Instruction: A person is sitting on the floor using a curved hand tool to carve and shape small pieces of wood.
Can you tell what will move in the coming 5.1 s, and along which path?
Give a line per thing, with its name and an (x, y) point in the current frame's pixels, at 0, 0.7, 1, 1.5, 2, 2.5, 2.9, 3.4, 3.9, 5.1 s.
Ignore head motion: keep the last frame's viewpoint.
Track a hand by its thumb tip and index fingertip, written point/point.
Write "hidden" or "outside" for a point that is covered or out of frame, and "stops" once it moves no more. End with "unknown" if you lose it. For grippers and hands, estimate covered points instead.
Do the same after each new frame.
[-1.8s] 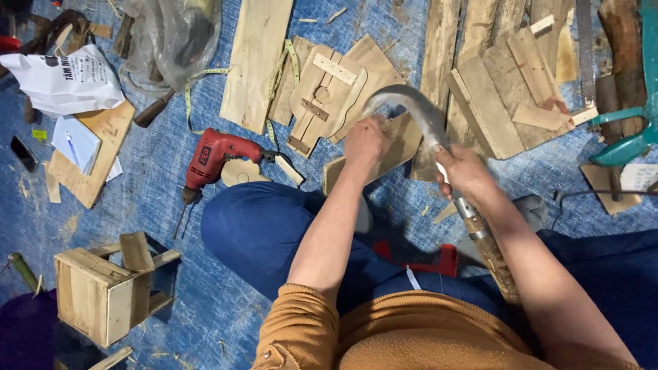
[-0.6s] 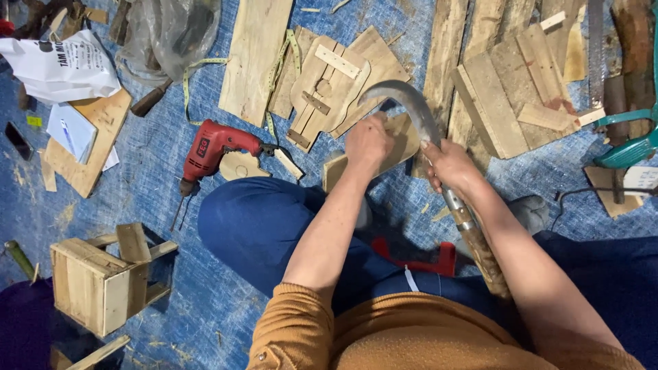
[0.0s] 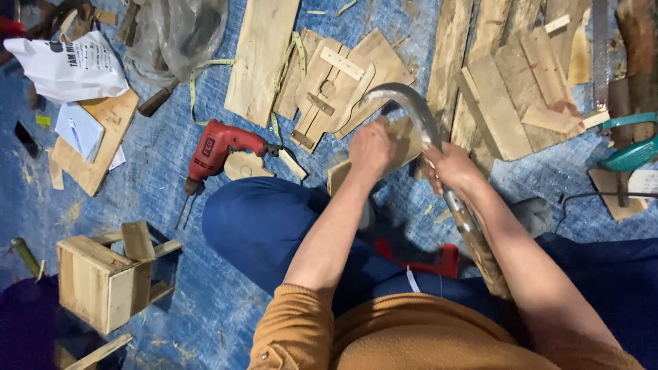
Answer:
curved billhook knife with wooden handle: (443, 185) (442, 188) (441, 180) (444, 180) (449, 173) (450, 194) (447, 191) (446, 191) (447, 198) (448, 204)
small flat wooden board: (378, 154) (377, 160) (379, 162) (379, 161) (387, 168) (383, 171) (382, 175) (383, 182) (380, 173) (380, 169)
left hand: (388, 142)/(387, 134) (388, 150)/(385, 139) (391, 147)/(387, 138) (392, 144)/(392, 140) (398, 146)/(397, 147) (393, 156)/(391, 149) (391, 156)/(390, 152) (395, 156)/(395, 161) (392, 150)/(390, 152) (393, 153)/(386, 149)
right hand: (425, 146)/(423, 159) (425, 151)/(423, 165) (419, 131)/(416, 142) (426, 140)/(424, 153) (432, 136)/(430, 149) (431, 147)/(429, 160) (428, 149)/(430, 156) (430, 149)/(428, 157) (429, 154)/(433, 163) (427, 159)/(431, 172)

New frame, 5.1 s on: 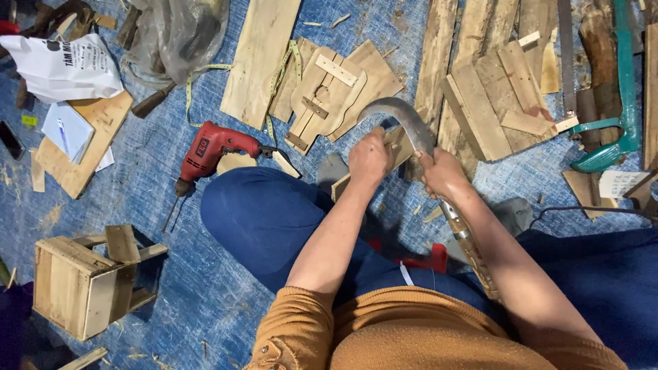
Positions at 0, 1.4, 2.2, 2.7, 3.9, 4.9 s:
curved billhook knife with wooden handle: (441, 197) (440, 185) (434, 194) (451, 184) (439, 196) (441, 201)
right hand: (421, 154)/(424, 167) (421, 142)/(422, 153) (413, 148)/(413, 161) (436, 139)/(433, 154) (421, 152)/(420, 165) (425, 159)/(424, 174)

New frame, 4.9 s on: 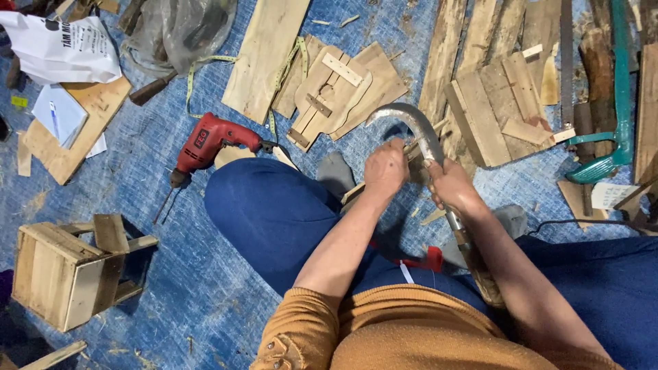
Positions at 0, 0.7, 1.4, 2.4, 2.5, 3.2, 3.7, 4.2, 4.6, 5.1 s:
curved billhook knife with wooden handle: (445, 203) (443, 204) (444, 194) (449, 196) (448, 192) (441, 201) (443, 202) (462, 198) (452, 203) (454, 204)
small flat wooden board: (389, 169) (388, 167) (393, 167) (391, 164) (391, 164) (391, 160) (393, 159) (403, 144) (403, 145) (400, 149)
left hand: (399, 155)/(397, 153) (397, 151)/(393, 151) (404, 154)/(398, 152) (403, 150)/(394, 150) (402, 150)/(394, 149) (400, 151)/(396, 148) (405, 149)/(398, 149) (394, 144)/(397, 137) (399, 144)/(396, 141) (400, 146)/(400, 145)
right hand: (432, 161)/(429, 176) (430, 161)/(427, 175) (427, 150)/(426, 162) (436, 148)/(434, 160) (434, 144)/(432, 157) (424, 153)/(421, 165) (428, 158)/(425, 170) (436, 160)/(439, 141) (433, 172)/(432, 147) (436, 172)/(435, 148)

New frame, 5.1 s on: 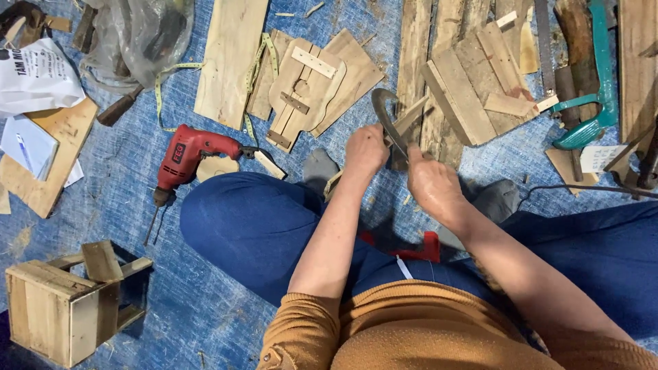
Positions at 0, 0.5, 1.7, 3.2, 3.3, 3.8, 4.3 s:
curved billhook knife with wooden handle: (437, 195) (431, 191) (444, 194) (446, 188) (446, 186) (459, 194) (446, 194)
left hand: (378, 143)/(378, 142) (380, 142)/(378, 139) (394, 131)/(392, 127) (403, 132)/(403, 138) (403, 132)/(403, 135) (394, 132)/(397, 136) (396, 133)/(395, 135)
right hand: (415, 166)/(412, 141) (415, 161)/(416, 144) (421, 155)/(423, 137) (432, 155)/(422, 121) (434, 154)/(424, 120) (431, 127)/(441, 118) (413, 140)/(422, 123)

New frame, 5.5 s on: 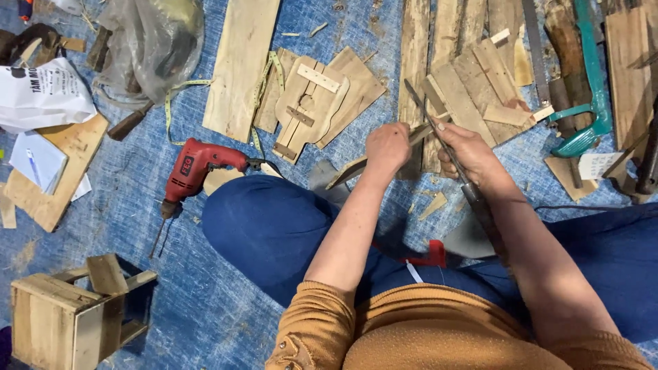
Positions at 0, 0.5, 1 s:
curved billhook knife with wooden handle: (466, 183) (487, 173) (456, 182)
left hand: (406, 135)/(405, 139) (388, 143)/(390, 135) (383, 145)/(385, 129)
right hand: (439, 125)/(434, 118) (468, 108)/(466, 120) (439, 131)/(431, 144)

